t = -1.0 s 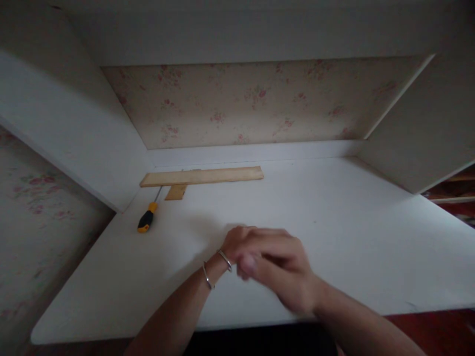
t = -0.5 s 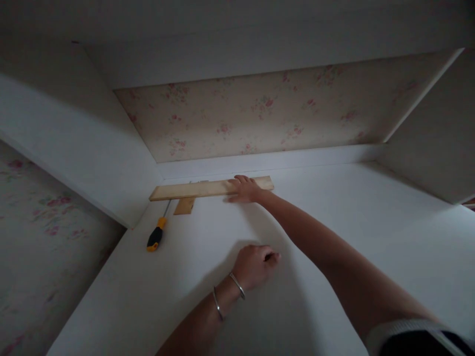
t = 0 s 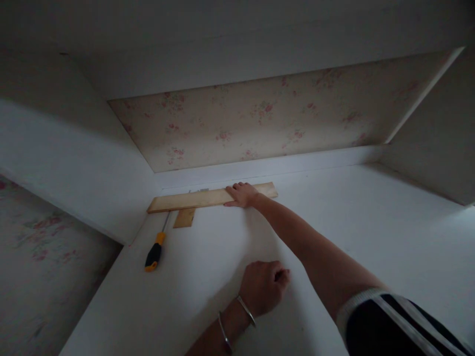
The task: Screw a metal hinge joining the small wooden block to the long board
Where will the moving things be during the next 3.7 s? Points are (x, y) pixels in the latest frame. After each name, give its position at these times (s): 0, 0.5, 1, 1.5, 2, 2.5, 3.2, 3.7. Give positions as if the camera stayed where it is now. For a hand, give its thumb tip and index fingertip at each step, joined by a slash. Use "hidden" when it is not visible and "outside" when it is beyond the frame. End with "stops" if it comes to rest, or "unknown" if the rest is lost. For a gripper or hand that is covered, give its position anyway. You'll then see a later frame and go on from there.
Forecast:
long wooden board: (213, 198) (218, 184) (262, 208) (301, 223) (301, 232) (304, 234) (281, 232) (282, 233)
small wooden block: (185, 218) (185, 218) (185, 218) (185, 218) (188, 215) (191, 215) (242, 244) (276, 258)
left hand: (289, 272)/(282, 283) (289, 273)/(283, 284) (291, 276)/(285, 289) (251, 262)/(247, 276) (192, 223)/(187, 221) (198, 224)/(184, 217) (243, 263)/(235, 227) (281, 279)/(266, 248)
right hand: (226, 205)/(227, 189) (238, 194)/(238, 177) (303, 224)/(295, 194) (337, 238)/(327, 211) (329, 220)/(318, 204) (312, 252)/(297, 219) (293, 246)/(282, 218) (288, 261)/(276, 247)

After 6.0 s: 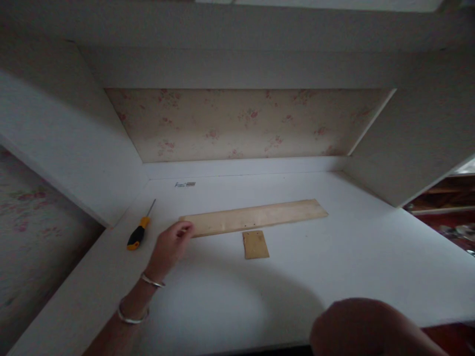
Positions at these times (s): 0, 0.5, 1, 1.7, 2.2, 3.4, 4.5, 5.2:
yellow and black screwdriver: (142, 227) (144, 224) (188, 224) (278, 224) (277, 222) (278, 221) (303, 278) (291, 274)
small metal hinge: (191, 184) (191, 184) (191, 184) (191, 184) (191, 184) (200, 181) (241, 236) (242, 234)
left hand: (193, 228)/(193, 228) (151, 227)/(141, 235) unknown

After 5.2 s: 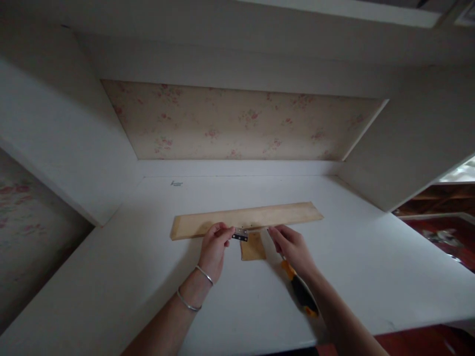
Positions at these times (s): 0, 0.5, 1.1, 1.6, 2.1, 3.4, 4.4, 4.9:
small metal hinge: (240, 235) (247, 236) (253, 235) (253, 236) (252, 232) (247, 242) (251, 238) (255, 238)
left hand: (235, 230)/(227, 227) (241, 230)/(234, 229) (253, 239)/(253, 248) (252, 239)/(252, 249) (248, 234)/(249, 245) (243, 230)/(243, 242) (246, 233)/(250, 238) (250, 237)/(252, 251)
right hand: (270, 230)/(271, 242) (255, 235)/(254, 243) (262, 230)/(258, 238) (263, 231)/(262, 241) (263, 231)/(259, 240) (259, 243)/(253, 239) (261, 233)/(257, 240) (262, 228)/(263, 243)

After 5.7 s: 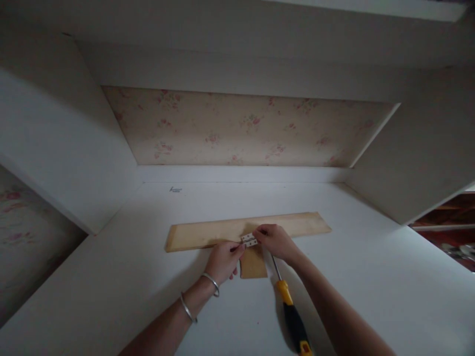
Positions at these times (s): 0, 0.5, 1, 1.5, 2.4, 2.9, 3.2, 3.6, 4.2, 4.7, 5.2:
yellow and black screwdriver: (288, 303) (288, 303) (288, 303) (288, 303) (288, 303) (288, 303) (288, 303) (288, 303) (285, 295) (304, 293) (300, 298)
left hand: (244, 246)/(244, 259) (235, 242)/(237, 241) (238, 244)/(241, 241) (239, 244)/(241, 243) (228, 232)/(228, 238) (170, 200)/(170, 199) unknown
right hand: (256, 233)/(255, 242) (253, 234)/(254, 240) (253, 234)/(256, 238) (257, 228)/(260, 235) (286, 249)/(287, 258) (296, 260)/(295, 269) (295, 260)/(292, 269) (293, 259)/(291, 269) (286, 291)/(287, 273) (306, 296)/(300, 277) (308, 310)/(302, 292)

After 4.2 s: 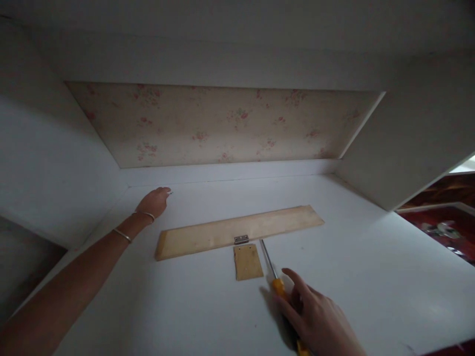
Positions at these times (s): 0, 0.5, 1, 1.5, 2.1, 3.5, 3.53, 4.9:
yellow and black screwdriver: (281, 294) (299, 291) (296, 298) (292, 297) (296, 314) (298, 311) (298, 311) (295, 314)
small metal screw: hidden hidden (213, 260) (215, 267) (219, 290) (219, 290) (219, 291) (215, 298)
right hand: (281, 293)/(281, 272) (301, 298)/(295, 276) (303, 315)/(296, 294) (296, 312)/(290, 293) (309, 340)/(308, 332) (314, 338)/(319, 337) (314, 337)/(319, 337) (335, 355)/outside

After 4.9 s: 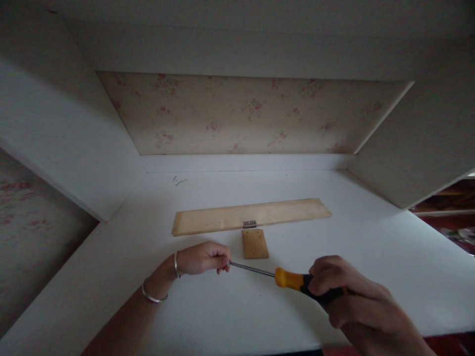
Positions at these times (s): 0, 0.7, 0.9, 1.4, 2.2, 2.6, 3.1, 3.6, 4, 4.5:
yellow and black screwdriver: (298, 282) (292, 288) (289, 279) (309, 243) (278, 197) (271, 195) (258, 196) (243, 196) stops
small metal screw: (229, 263) (229, 267) (227, 261) (235, 246) (241, 220) stops
left hand: (230, 260)/(224, 271) (231, 264)/(225, 274) (232, 258)/(225, 269) (231, 229)/(233, 241) (244, 227)/(245, 225) stops
right hand: (332, 307)/(338, 332) (325, 312)/(325, 332) (313, 304)/(305, 288) (327, 245)/(349, 231) (281, 193)/(292, 176) (274, 192)/(281, 175) (259, 193)/(260, 176) (240, 188)/(236, 176) (240, 183)/(230, 172) (237, 187)/(233, 180)

